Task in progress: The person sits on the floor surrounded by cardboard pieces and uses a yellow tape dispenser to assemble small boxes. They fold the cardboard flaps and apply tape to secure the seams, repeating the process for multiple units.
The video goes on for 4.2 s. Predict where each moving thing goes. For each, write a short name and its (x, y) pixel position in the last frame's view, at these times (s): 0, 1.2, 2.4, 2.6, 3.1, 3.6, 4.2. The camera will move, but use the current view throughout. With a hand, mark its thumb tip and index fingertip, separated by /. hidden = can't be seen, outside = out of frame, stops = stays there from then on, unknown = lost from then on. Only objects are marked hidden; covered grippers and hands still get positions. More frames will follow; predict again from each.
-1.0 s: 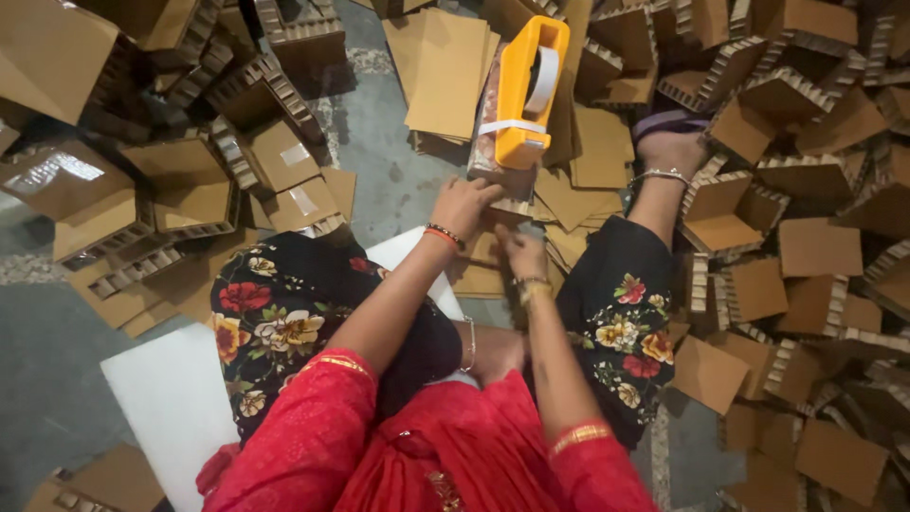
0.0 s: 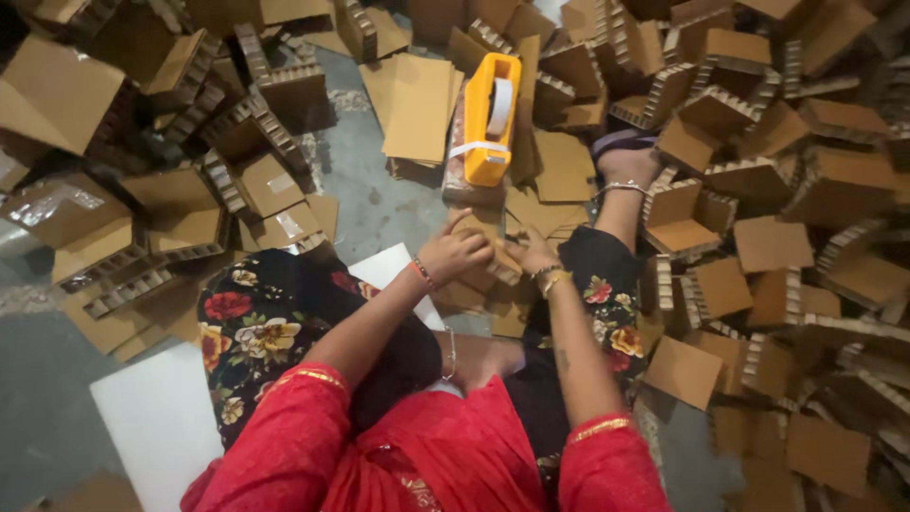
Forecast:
brown honeycomb cardboard corner piece: (491, 250) (474, 235) (482, 221) (474, 225) (488, 247) (476, 234) (477, 223)
left hand: (478, 252)/(487, 249) (459, 223)/(470, 201) (456, 223)/(468, 207) (456, 227)/(466, 213) (479, 258)/(490, 249) (471, 236)/(483, 205) (468, 221)/(471, 209)
right hand: (503, 246)/(511, 235) (492, 244)/(489, 217) (479, 224)/(498, 205) (485, 182)/(491, 185) (503, 229)/(504, 223) (485, 233)/(489, 214) (496, 141)/(500, 144)

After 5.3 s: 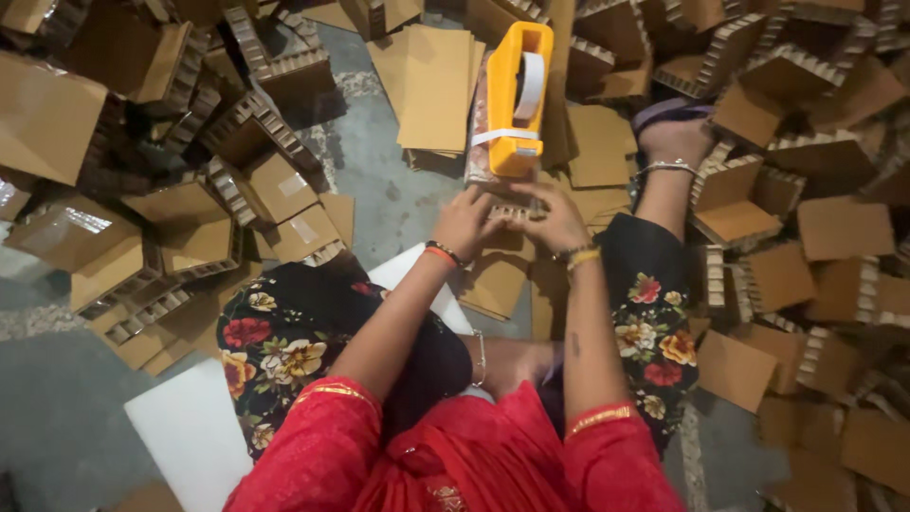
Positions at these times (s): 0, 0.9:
brown honeycomb cardboard corner piece: (508, 220) (519, 249)
left hand: (504, 218)/(495, 204) (507, 266)/(520, 254)
right hand: (513, 223)/(513, 189) (535, 234)/(536, 226)

